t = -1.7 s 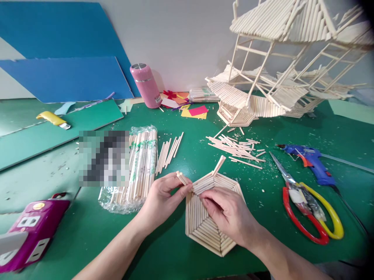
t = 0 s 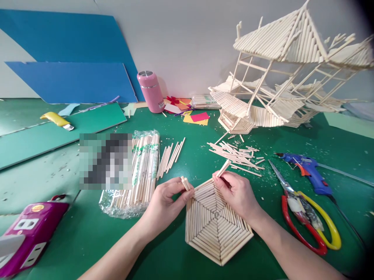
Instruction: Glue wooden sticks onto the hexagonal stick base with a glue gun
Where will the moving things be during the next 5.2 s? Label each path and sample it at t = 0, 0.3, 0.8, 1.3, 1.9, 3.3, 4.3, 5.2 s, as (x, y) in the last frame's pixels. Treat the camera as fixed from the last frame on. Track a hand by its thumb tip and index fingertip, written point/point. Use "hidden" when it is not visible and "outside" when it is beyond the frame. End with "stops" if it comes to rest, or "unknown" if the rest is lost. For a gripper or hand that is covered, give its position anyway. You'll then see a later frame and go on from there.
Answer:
left hand: (192, 192)/(197, 198) (193, 192)/(197, 198) (193, 191)/(197, 197) (192, 191)/(196, 196) (192, 191)/(196, 196) (195, 191)/(198, 195) (178, 192)/(182, 183) (192, 195)/(196, 194)
right hand: (217, 178)/(213, 182) (216, 178)/(214, 182) (217, 178)/(214, 182) (239, 179)/(235, 169) (309, 188)/(319, 181) (200, 195)/(194, 191) (203, 194)/(195, 188) (200, 197)/(193, 188)

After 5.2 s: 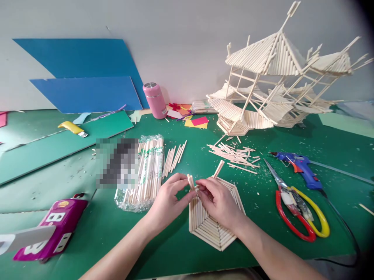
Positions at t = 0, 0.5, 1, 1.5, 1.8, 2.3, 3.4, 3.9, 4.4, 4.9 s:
hexagonal wooden stick base: (216, 212) (216, 212) (216, 212) (215, 212) (217, 195) (223, 176) (212, 165) (215, 168) (206, 164) (216, 194)
short bundle of wooden sticks: (191, 183) (194, 183) (192, 185) (188, 187) (189, 164) (191, 153) (239, 155) (244, 157) (214, 166) (195, 204)
left hand: (194, 190)/(197, 190) (197, 187)/(199, 195) (197, 197)/(194, 187) (195, 216)/(188, 225) (191, 198)/(189, 207) (208, 183)/(209, 190) (231, 200)/(229, 195) (195, 191)/(194, 187) (192, 193)/(189, 189) (193, 207)/(189, 190)
right hand: (201, 191)/(194, 184) (201, 192)/(195, 186) (208, 192)/(201, 182) (233, 197)/(233, 186) (231, 175)/(228, 169) (232, 144)/(226, 143) (215, 141)/(209, 140) (216, 154)/(204, 151) (215, 150)/(209, 145) (236, 203)/(235, 185)

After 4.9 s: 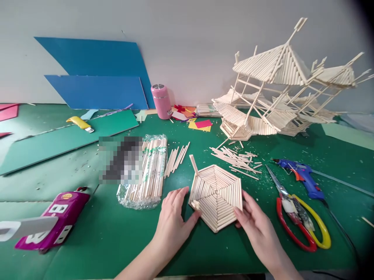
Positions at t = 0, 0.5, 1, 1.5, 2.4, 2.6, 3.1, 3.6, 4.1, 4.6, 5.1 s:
short bundle of wooden sticks: (196, 205) (195, 206) (190, 186) (189, 186) (184, 187) (187, 190) (191, 191) (185, 186) (181, 183) (178, 185) (177, 185)
blue hot glue gun: (302, 173) (302, 173) (302, 173) (302, 173) (302, 173) (302, 173) (301, 172) (279, 179) (234, 195) (230, 194) (228, 193)
left hand: (194, 208)/(191, 191) (189, 205)/(189, 195) (190, 205)/(188, 203) (191, 204)/(188, 205) (188, 198)/(190, 195) (191, 197)/(194, 199) (193, 195)/(199, 197) (192, 192)/(197, 193) (190, 190)/(194, 195) (190, 191)/(191, 189) (188, 191)/(189, 189)
right hand: (237, 207)/(236, 189) (212, 211)/(203, 195) (185, 198)/(184, 202) (185, 194)/(185, 200) (213, 187)/(208, 189) (285, 176)/(286, 178) (299, 181)/(309, 179) (283, 195)/(276, 193) (242, 210)/(237, 203) (237, 210)/(231, 201) (236, 206)/(234, 206)

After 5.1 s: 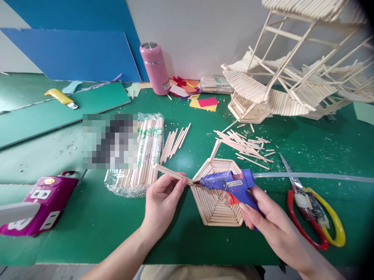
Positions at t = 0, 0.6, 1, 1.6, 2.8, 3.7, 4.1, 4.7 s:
short bundle of wooden sticks: (172, 173) (173, 174) (173, 174) (173, 174) (172, 175) (170, 175) (172, 176) (181, 166)
left hand: (186, 181)/(187, 179) (187, 181)/(188, 179) (187, 180)/(188, 179) (187, 181)/(189, 180) (186, 179)/(187, 177) (184, 179)/(184, 176) (186, 180)/(186, 177) (193, 174)/(195, 172)
right hand: (243, 202)/(239, 200) (241, 202)/(234, 198) (242, 202)/(233, 195) (241, 202)/(232, 194) (242, 202)/(236, 198) (245, 199)/(239, 195) (241, 204)/(233, 195) (238, 204)/(229, 197)

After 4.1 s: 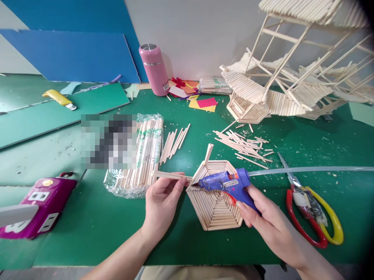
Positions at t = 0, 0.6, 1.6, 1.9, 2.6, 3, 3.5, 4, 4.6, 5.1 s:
short bundle of wooden sticks: (172, 176) (181, 166) (183, 171) stops
left hand: (185, 180)/(186, 177) (193, 174)/(195, 172) (192, 178)/(195, 178) stops
right hand: (240, 203)/(232, 195) (238, 203)/(229, 196) (238, 201)/(227, 188) (238, 202)/(228, 194) (240, 202)/(229, 193) (239, 203)/(229, 190) (238, 202)/(228, 190) (239, 205)/(228, 193) (240, 205)/(228, 192) (239, 208)/(229, 196)

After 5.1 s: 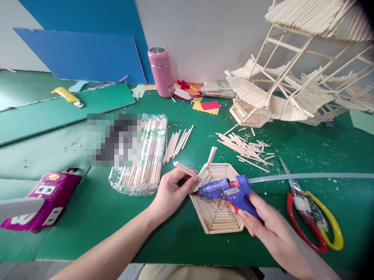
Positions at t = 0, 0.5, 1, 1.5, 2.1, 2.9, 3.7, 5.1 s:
right hand: (242, 208)/(231, 197) (242, 208)/(232, 197) (243, 207)/(233, 195) (243, 206)/(233, 190) (243, 206)/(232, 193) (246, 210)/(236, 193) (240, 207)/(229, 197) (242, 208)/(231, 191)

